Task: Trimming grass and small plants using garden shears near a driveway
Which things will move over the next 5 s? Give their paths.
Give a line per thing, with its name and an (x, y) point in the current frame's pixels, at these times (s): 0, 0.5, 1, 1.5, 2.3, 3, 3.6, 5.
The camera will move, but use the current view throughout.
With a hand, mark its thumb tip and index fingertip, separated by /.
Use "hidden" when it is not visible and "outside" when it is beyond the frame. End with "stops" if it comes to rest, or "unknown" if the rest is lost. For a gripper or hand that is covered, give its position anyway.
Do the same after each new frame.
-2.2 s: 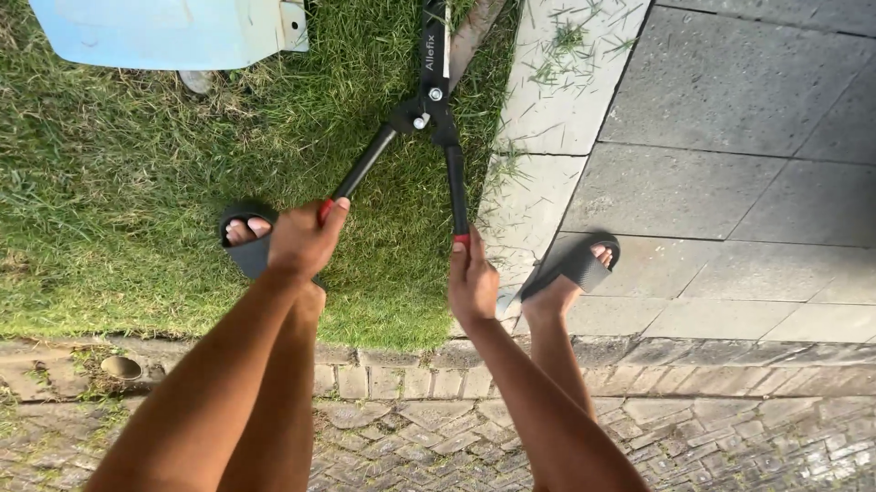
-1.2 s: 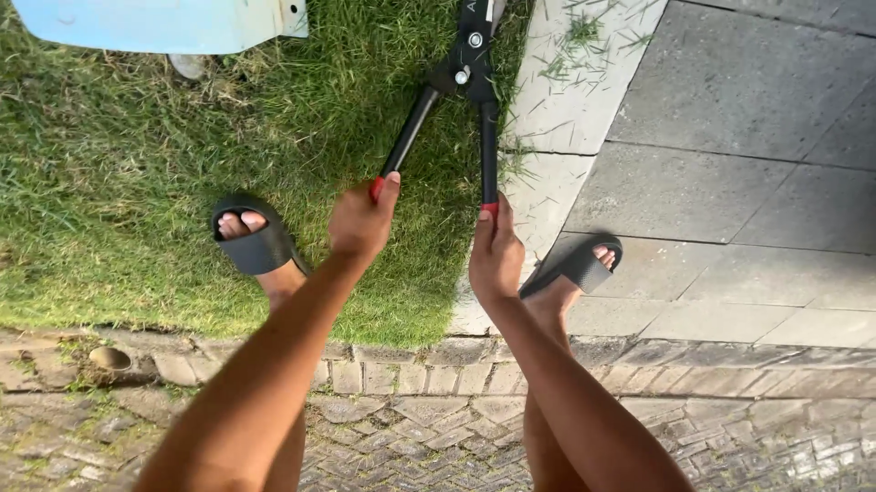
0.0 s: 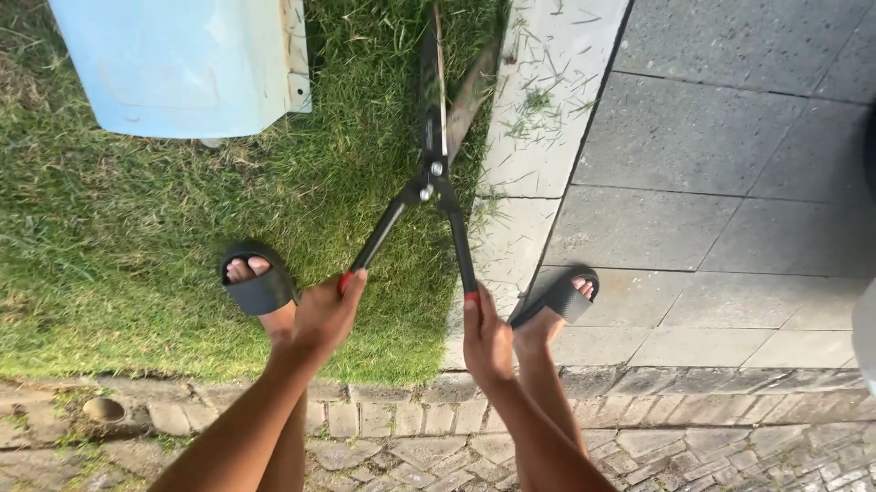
black garden shears with red grips: (431, 186) (456, 141) (437, 156) (436, 80) (452, 33) (473, 62) (451, 59) (450, 41)
left hand: (367, 274)/(354, 307) (409, 233)/(407, 268) (371, 245)/(361, 284) (360, 183)/(342, 219) (379, 146)/(365, 188) (407, 175)/(402, 222) (388, 170)/(380, 211) (386, 151)/(366, 200)
right hand: (470, 302)/(470, 286) (470, 262)/(473, 247) (466, 280)/(466, 262) (460, 219)/(459, 204) (483, 180)/(484, 166) (519, 213)/(528, 184) (494, 202)/(499, 182) (481, 186)/(482, 166)

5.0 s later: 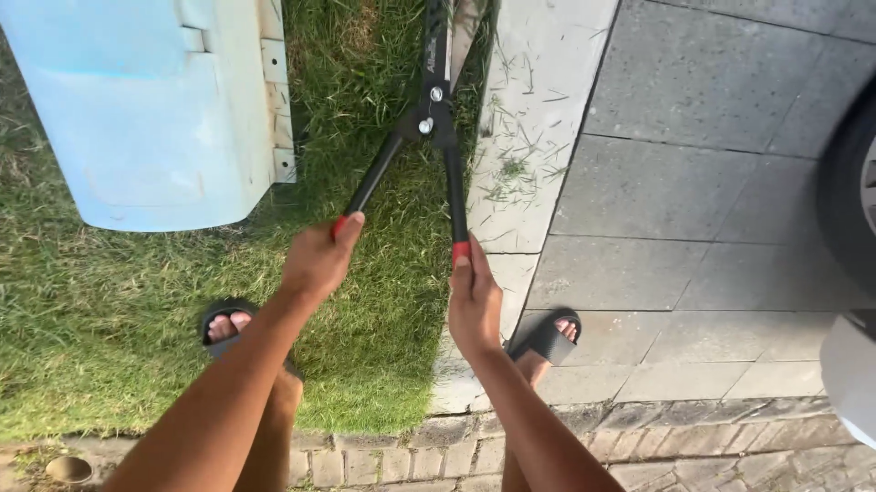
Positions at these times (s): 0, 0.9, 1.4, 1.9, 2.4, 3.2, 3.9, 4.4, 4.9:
black garden shears with red grips: (430, 120) (458, 85) (415, 279) (417, 347) outside (406, 412) (406, 351) (401, 340) (416, 358)
left hand: (369, 222)/(350, 266) (410, 202)/(407, 249) (473, 479)/(470, 486) outside outside outside (354, 436)/(346, 456) (358, 426)/(343, 437) (386, 439)/(375, 459)
right hand: (462, 258)/(463, 233) (476, 231)/(481, 213) (485, 406)/(480, 438) (517, 491)/outside outside outside/(468, 478) (439, 455)/(445, 430) (435, 440)/(440, 416) (476, 442)/(480, 418)

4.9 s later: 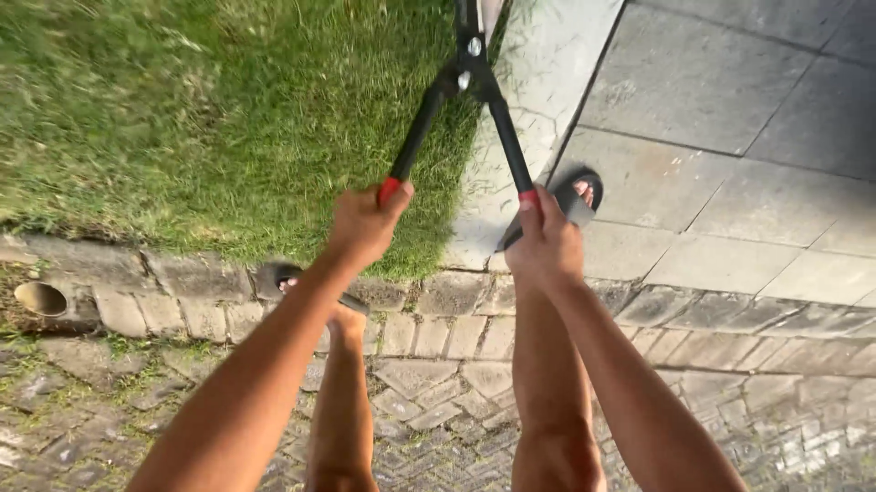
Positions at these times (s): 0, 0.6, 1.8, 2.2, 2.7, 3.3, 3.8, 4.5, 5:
black garden shears with red grips: (467, 74) (521, 75) (542, 36) (516, 89) (530, 4) outside outside outside outside
left hand: (416, 184)/(399, 220) (447, 200)/(431, 211) (505, 160)/(505, 198) (456, 206)/(446, 240) (457, 125)/(448, 165) (472, 124)/(464, 165) (488, 124)/(483, 165) (477, 35)/(465, 83) (515, 72)/(499, 126)
right hand: (528, 204)/(532, 189) (572, 242)/(583, 202) (545, 181)/(555, 157) (571, 243)/(569, 211) (540, 179)/(539, 163) (537, 149)/(557, 117) (550, 136)/(565, 115) (588, 53)/(594, 28) (605, 89)/(601, 65)

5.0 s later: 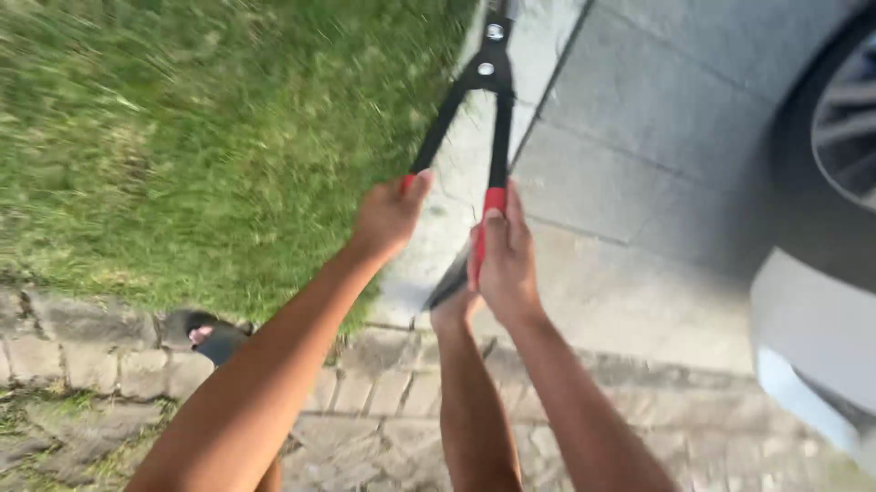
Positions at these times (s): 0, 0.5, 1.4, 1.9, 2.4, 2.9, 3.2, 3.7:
black garden shears with red grips: (489, 63) (390, 255) (389, 221) (379, 179) (372, 277) (367, 303) (371, 284) (358, 305)
left hand: (432, 182)/(419, 220) (314, 326)/(307, 353) (357, 301)/(351, 322) (346, 256)/(339, 280) (294, 360)/(280, 367) (302, 357)/(284, 354) (321, 334)/(305, 340) (335, 363)/(327, 369)
right hand: (495, 214)/(498, 190) (418, 383)/(421, 348) (386, 335)/(401, 310) (387, 296)/(403, 273) (401, 418)/(408, 387) (395, 402)/(396, 387) (398, 372)/(403, 355) (368, 380)/(376, 361)

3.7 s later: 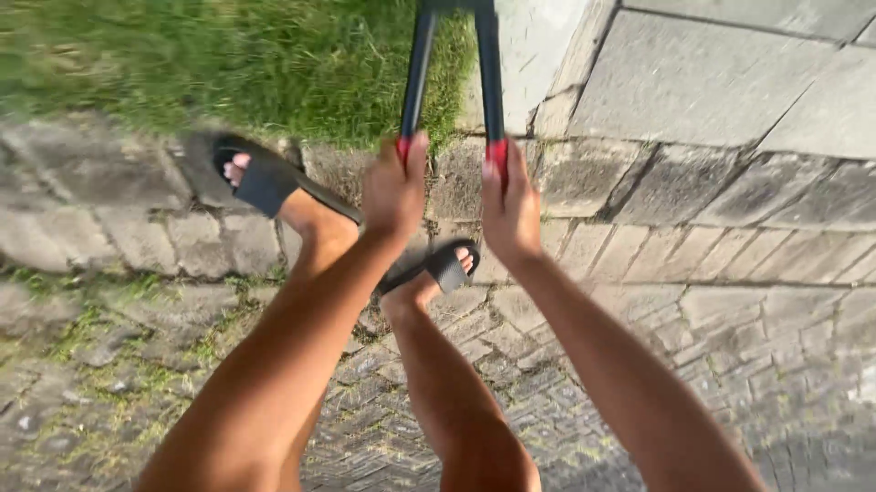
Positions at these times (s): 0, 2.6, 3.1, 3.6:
black garden shears with red grips: (454, 11) hidden outside hidden

